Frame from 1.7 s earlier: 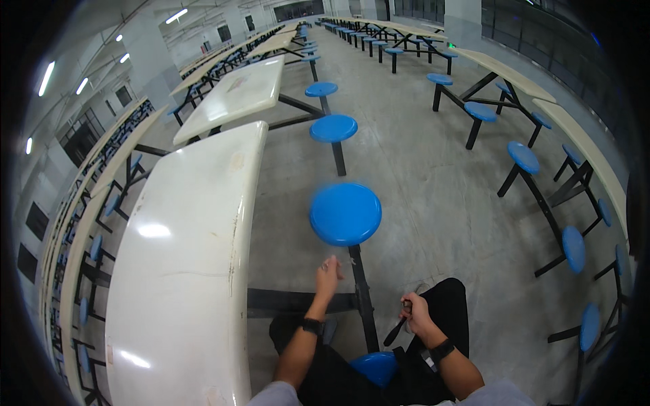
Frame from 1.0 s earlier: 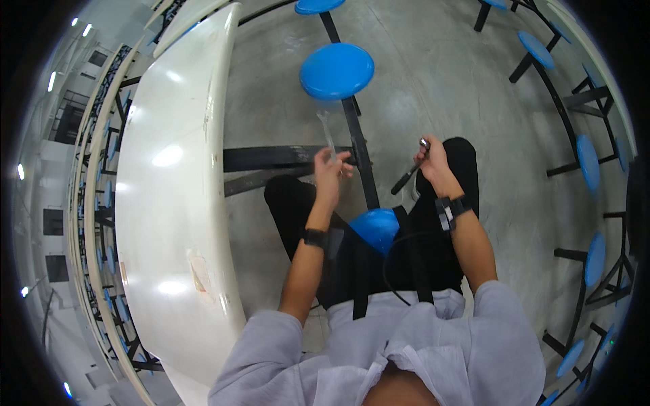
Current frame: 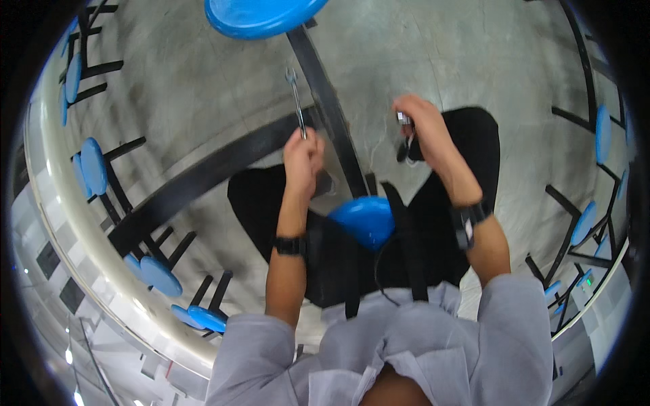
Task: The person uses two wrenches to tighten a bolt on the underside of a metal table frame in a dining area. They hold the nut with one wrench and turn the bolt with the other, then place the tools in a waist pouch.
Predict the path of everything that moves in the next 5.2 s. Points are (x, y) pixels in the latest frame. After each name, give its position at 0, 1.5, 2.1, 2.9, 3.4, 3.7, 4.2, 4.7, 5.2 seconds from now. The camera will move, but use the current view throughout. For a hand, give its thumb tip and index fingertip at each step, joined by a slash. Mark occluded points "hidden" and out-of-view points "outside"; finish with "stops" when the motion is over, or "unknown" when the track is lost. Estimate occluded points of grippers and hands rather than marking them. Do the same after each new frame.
silver open-end wrench: (299, 107) (295, 321) (454, 387) outside outside outside (559, 388) (568, 378) outside
ratchet wrench with black handle: (406, 138) hidden (513, 385) (561, 374) (581, 378) (551, 390) (576, 373) (597, 342) (567, 378)
left hand: (317, 145)/(315, 144) (301, 342)/(302, 346) (436, 404)/outside outside outside outside outside/(536, 401) (557, 394)/(557, 386) outside
right hand: (401, 103)/(399, 113) (485, 342)/(477, 340) (485, 403)/(489, 388) outside (555, 394)/(553, 387) (530, 401)/(536, 396) (547, 394)/(552, 391) (561, 383)/(572, 369) (538, 403)/(549, 399)

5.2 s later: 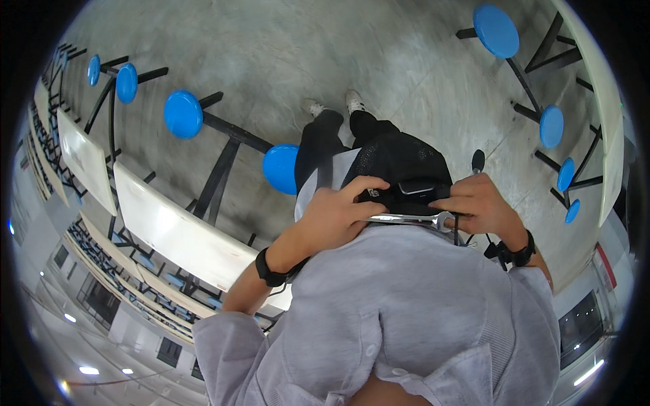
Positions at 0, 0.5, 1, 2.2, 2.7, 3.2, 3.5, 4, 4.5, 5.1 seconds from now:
silver open-end wrench: (403, 219) (366, 194) (298, 165) (208, 11) (150, 8) (121, 5) (102, 15) (99, 34) (87, 60) (84, 63)
ratchet wrench with black handle: (476, 175) (445, 158) (377, 115) outside hidden hidden hidden hidden hidden hidden
left hand: (363, 217)/(381, 212) (339, 193)/(356, 179) (257, 164)/(264, 157) (206, 29)/(206, 23) (150, 20)/(152, 16) (121, 23)/(119, 18) (103, 31)/(100, 27) (97, 45)/(98, 49) (86, 67)/(88, 72) (83, 71)/(81, 78)
right hand: (447, 220)/(437, 206) (409, 187)/(399, 160) (354, 161)/(323, 126) outside unknown

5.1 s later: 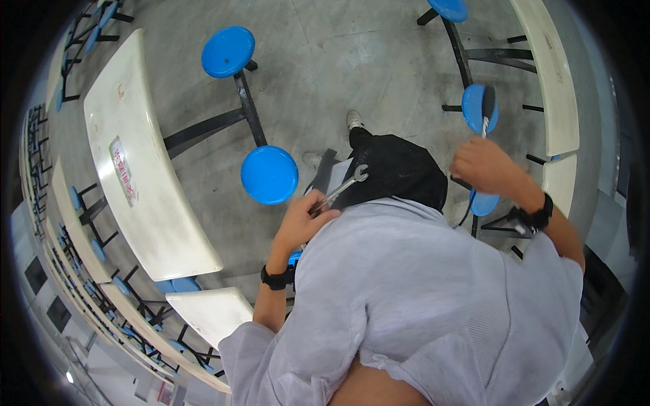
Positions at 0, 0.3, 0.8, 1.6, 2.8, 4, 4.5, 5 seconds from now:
silver open-end wrench: (339, 190) (336, 197) (360, 196) (370, 171) (282, 161) (262, 142) stops
ratchet wrench with black handle: (484, 127) (470, 178) (481, 161) hidden (286, 159) (273, 145) stops
left hand: (335, 216)/(320, 213) (331, 223)/(320, 218) (344, 221)/(340, 213) (357, 188)/(345, 184) (288, 156)/(294, 165) (269, 134)/(270, 132) (267, 135)/(264, 135) (267, 134)/(264, 133)
right hand: (463, 187)/(463, 183) (457, 208)/(457, 204) (456, 197)/(471, 189) (450, 198)/(451, 198) (261, 68)/(262, 68) (289, 114)/(290, 115) (278, 126)/(278, 126) (276, 128)/(276, 126)

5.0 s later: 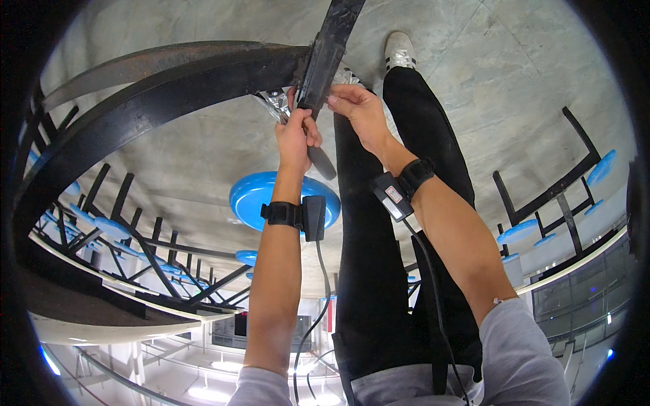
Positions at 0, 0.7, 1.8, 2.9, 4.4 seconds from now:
left hand: (309, 112)/(298, 89) (308, 111)/(300, 90) (308, 110)/(314, 119) (310, 112)/(304, 94) (310, 110)/(318, 116)

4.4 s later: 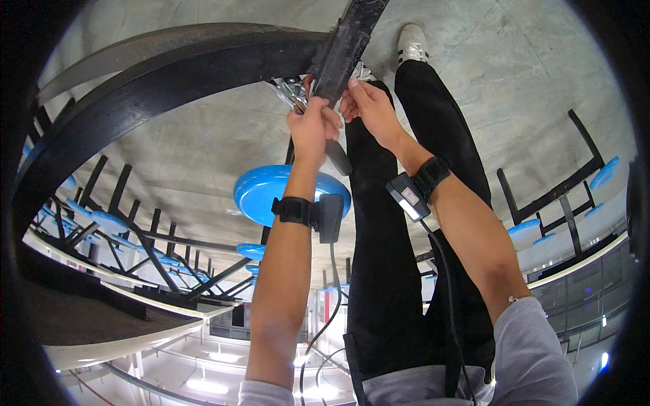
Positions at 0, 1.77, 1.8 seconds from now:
left hand: (323, 100)/(331, 107) (316, 101)/(319, 94) (317, 102)/(320, 96)

